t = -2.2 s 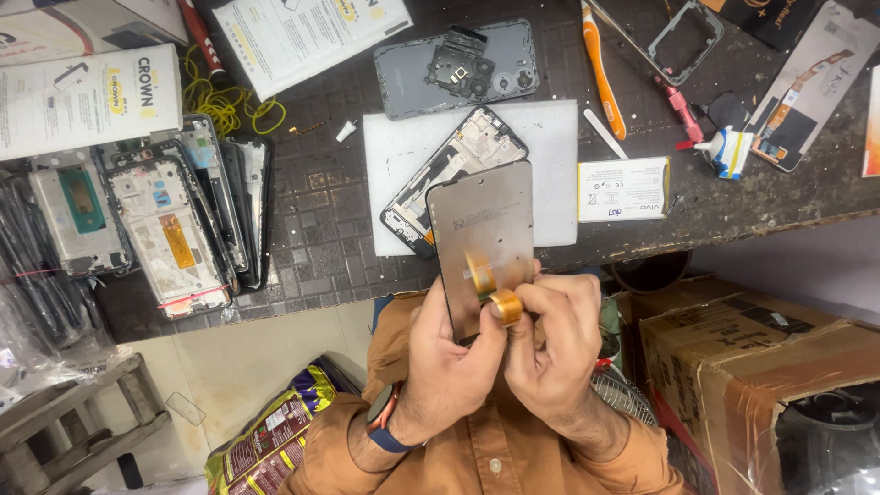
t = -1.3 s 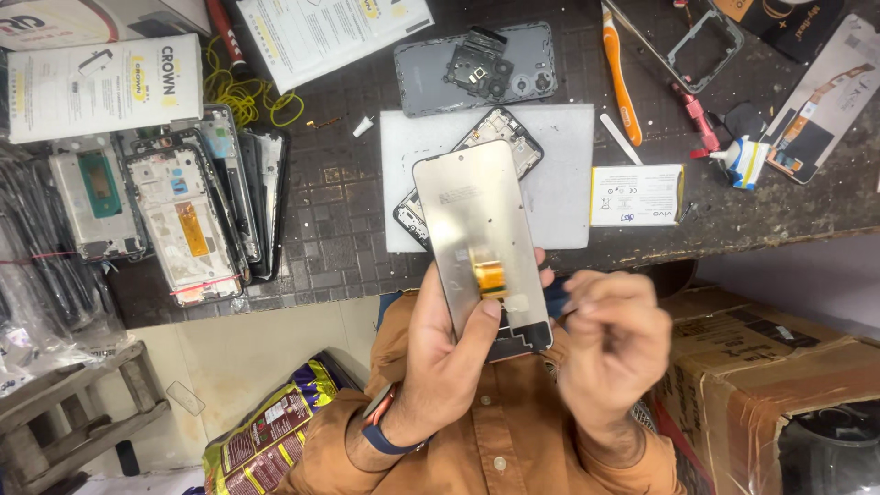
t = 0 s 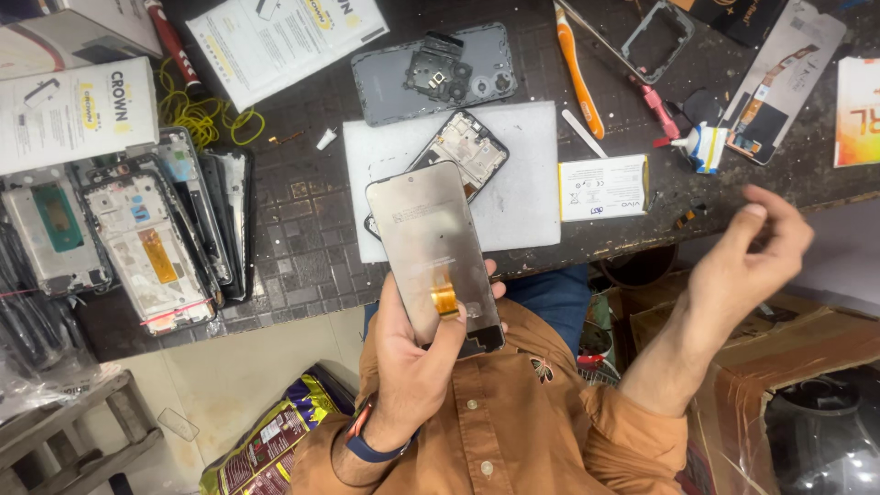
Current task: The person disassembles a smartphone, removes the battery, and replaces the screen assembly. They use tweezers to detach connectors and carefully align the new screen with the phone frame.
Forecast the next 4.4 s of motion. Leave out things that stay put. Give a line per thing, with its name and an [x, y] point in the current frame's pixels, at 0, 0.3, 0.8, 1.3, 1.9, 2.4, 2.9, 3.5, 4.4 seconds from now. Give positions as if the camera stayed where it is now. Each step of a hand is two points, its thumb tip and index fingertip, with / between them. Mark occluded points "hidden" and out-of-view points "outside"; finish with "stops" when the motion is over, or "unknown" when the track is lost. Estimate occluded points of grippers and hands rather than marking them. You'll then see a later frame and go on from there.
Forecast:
silver-backed screen panel with short orange flex cable: [435, 261] [453, 268] [569, 297] [615, 274] [636, 270] [619, 268] [617, 261] [615, 261] [610, 258]
left hand: [456, 308]/[442, 255] [460, 307]/[456, 261] [483, 313]/[465, 270] [450, 243]/[398, 173] [532, 309]/[529, 247] [559, 317]/[569, 298] [549, 296]/[565, 293] [553, 303]/[563, 307] [542, 329]/[545, 333]
right hand: [751, 213]/[746, 201] [559, 298]/[555, 275] [560, 329]/[542, 288] [590, 304]/[575, 264] [662, 304]/[600, 245] [646, 299]/[593, 250] [645, 284]/[590, 241] [650, 284]/[588, 240] [613, 289]/[574, 250]

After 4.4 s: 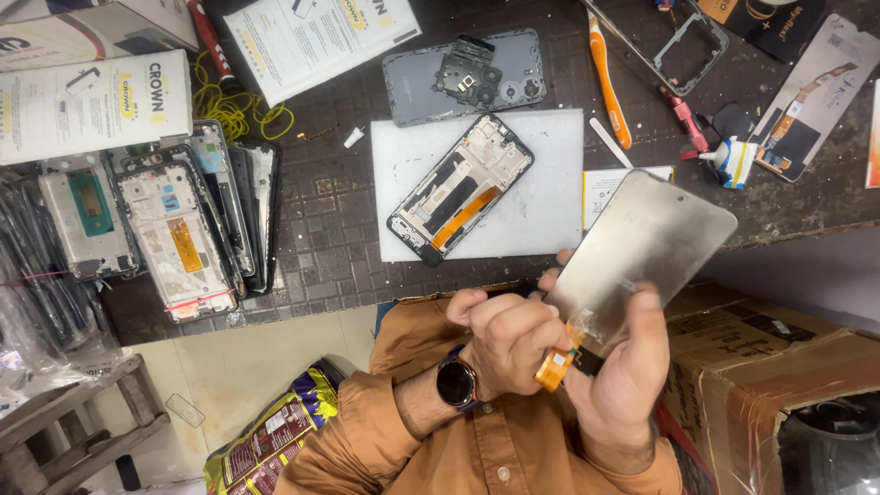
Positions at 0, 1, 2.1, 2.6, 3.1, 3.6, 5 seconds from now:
silver-backed screen panel with short orange flex cable: [637, 265] [628, 271] [680, 313] [672, 349] [625, 295] [626, 296] [649, 301]
left hand: [563, 332]/[566, 337] [557, 349]/[544, 352] [556, 337]/[561, 335] [544, 308]/[558, 319] [545, 289]/[533, 272] [525, 291]/[529, 284] [490, 215]/[442, 127]
right hand: [639, 296]/[600, 255] [597, 304]/[593, 259] [619, 374]/[626, 264] [588, 386]/[608, 314] [569, 333]/[581, 275] [558, 326]/[587, 271] [585, 331]/[603, 271]

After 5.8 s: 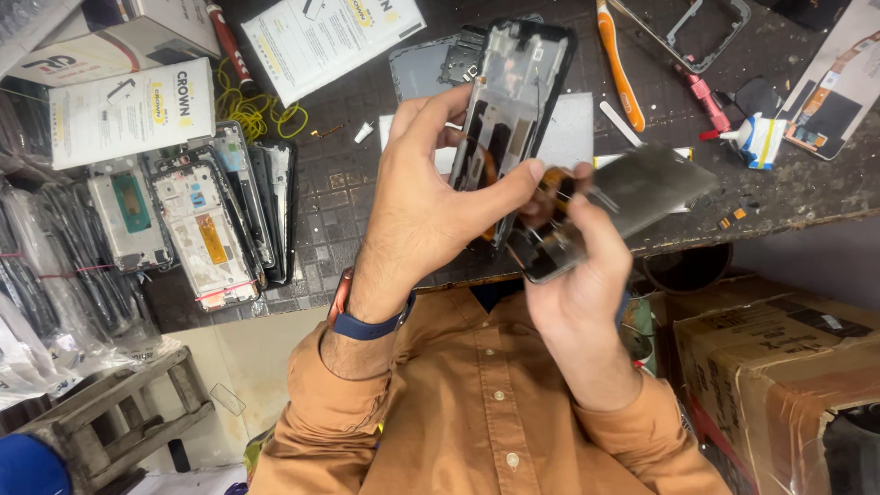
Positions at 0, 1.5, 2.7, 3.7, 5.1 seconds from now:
silver-backed screen panel with short orange flex cable: [612, 210] [588, 193] [577, 203] [553, 177] [539, 175]
phone mid-frame with orange ribbon cable: [512, 127] [542, 130] [536, 141] [544, 160] [539, 167]
left hand: [533, 174]/[470, 87] [574, 177]/[493, 81] [567, 188]/[486, 92] [565, 215]/[500, 111] [554, 230]/[481, 124]
right hand: [580, 204]/[576, 174] [516, 243]/[514, 180] [524, 252]/[524, 164] [601, 183]/[527, 140] [596, 168]/[540, 135]

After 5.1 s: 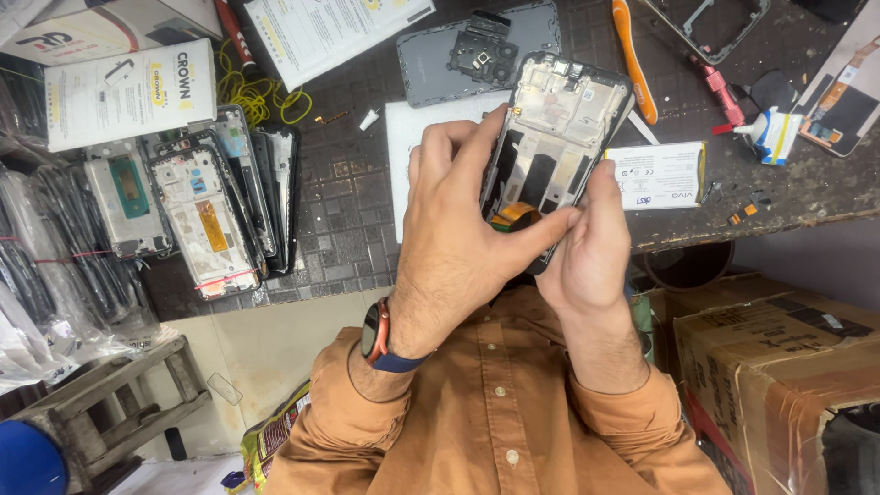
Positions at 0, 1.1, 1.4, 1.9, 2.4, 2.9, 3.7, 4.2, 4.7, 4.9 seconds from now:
silver-backed screen panel with short orange flex cable: [553, 168] [460, 162] [454, 165] [451, 159] [447, 154] [446, 159] [441, 150] [434, 149] stops
phone mid-frame with orange ribbon cable: [553, 159] [473, 162] [472, 165] [466, 159] [465, 155] [463, 159] [459, 153] [458, 155] stops
left hand: [567, 224]/[496, 113] [455, 104]/[504, 82] [437, 101]/[501, 91] [410, 102]/[490, 85] [416, 101]/[494, 84] [416, 105]/[491, 82] [403, 112]/[478, 77] [396, 115]/[466, 77] [375, 110]/[461, 79] [361, 119]/[462, 85]
right hand: [611, 162]/[553, 126] [532, 259]/[541, 191] [497, 240]/[474, 205] [492, 214]/[481, 201] [499, 212]/[481, 202] [487, 235]/[476, 216] [487, 220]/[472, 200] [449, 242]/[512, 163] [465, 235]/[515, 155] [463, 239]/[517, 159]

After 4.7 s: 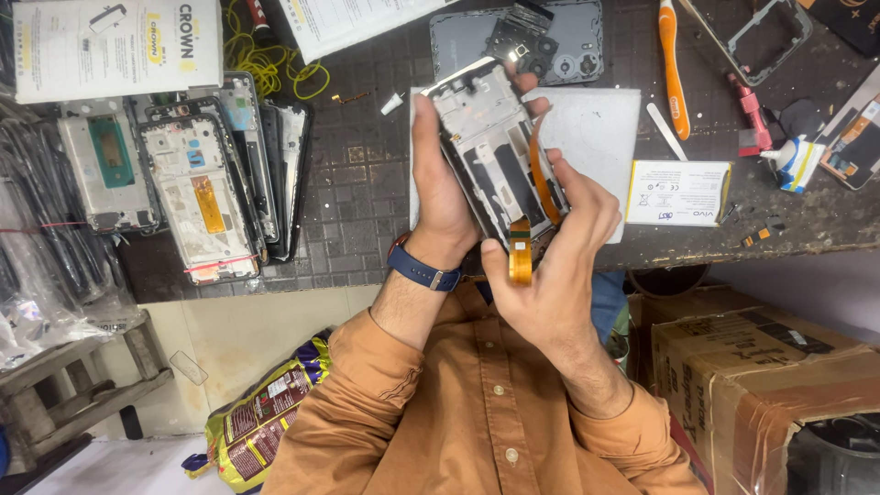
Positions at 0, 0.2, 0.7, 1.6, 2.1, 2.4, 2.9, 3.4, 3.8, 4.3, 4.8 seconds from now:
silver-backed screen panel with short orange flex cable: [490, 157] [489, 157] [477, 162] [453, 158] [326, 171] [433, 215] outside outside outside stops
phone mid-frame with orange ribbon cable: [496, 159] [497, 162] [499, 167] [632, 152] [535, 133] [543, 131] [543, 131] [543, 131] [543, 131] [527, 138] [534, 134]
left hand: [411, 97]/[506, 74] [394, 105]/[507, 81] [417, 107]/[504, 94] [408, 124]/[425, 60] [230, 151]/[246, 88] [355, 202]/[370, 147] [504, 220]/[493, 178] [509, 209]/[498, 189] [517, 157]/[494, 161] [521, 162]/[494, 159] [513, 163]/[495, 164]
right hand: [494, 241]/[563, 166] [493, 247]/[568, 172] [496, 250]/[575, 183] [590, 253]/[712, 200] [522, 204]/[597, 145] [579, 278]/[600, 206] outside outside [711, 147]/[724, 135] [513, 83]/[522, 65] [585, 66]/[597, 61]

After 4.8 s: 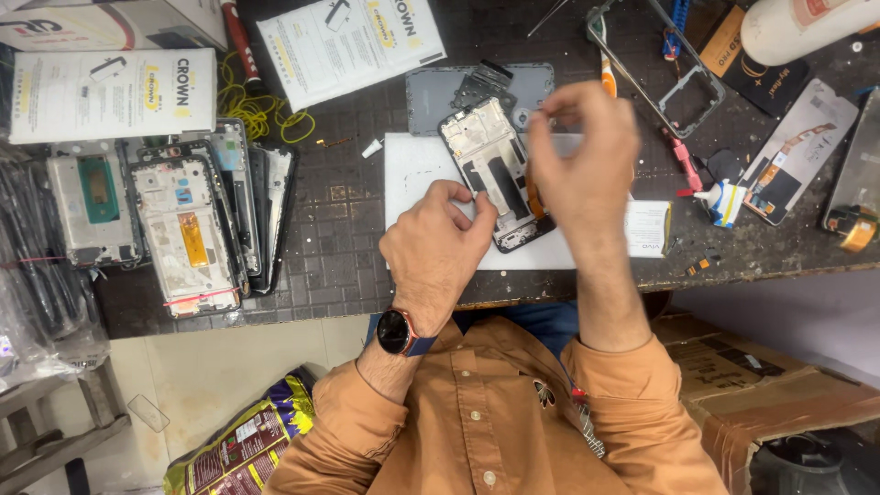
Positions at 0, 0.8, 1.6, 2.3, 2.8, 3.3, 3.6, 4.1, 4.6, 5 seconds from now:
phone mid-frame with orange ribbon cable: [498, 173] [496, 183] [500, 196] [501, 187] [525, 181] [574, 201] [596, 211] [596, 226] [594, 225] [592, 232]
grey-backed screen panel with long flex cable: [797, 151] [797, 151] [818, 149] outside [827, 205] [641, 215] [533, 166] [508, 186] [491, 190] [541, 175]
left hand: [480, 198]/[465, 200] [473, 189]/[455, 184] [535, 231]/[462, 182] [522, 228]/[458, 167] [543, 240]/[481, 158] [583, 279]/[517, 169] [601, 293]/[532, 173] [596, 303]/[529, 188] [593, 303]/[527, 191] [588, 310]/[525, 197]
right hand: [536, 116]/[546, 112] [773, 187]/[820, 171] [736, 182]/[841, 194] [879, 191]/[876, 178] [659, 242]/[710, 197] [565, 255]/[547, 211] [549, 273]/[506, 236] [535, 288]/[495, 254] [527, 296]/[464, 276] [588, 291]/[537, 238]

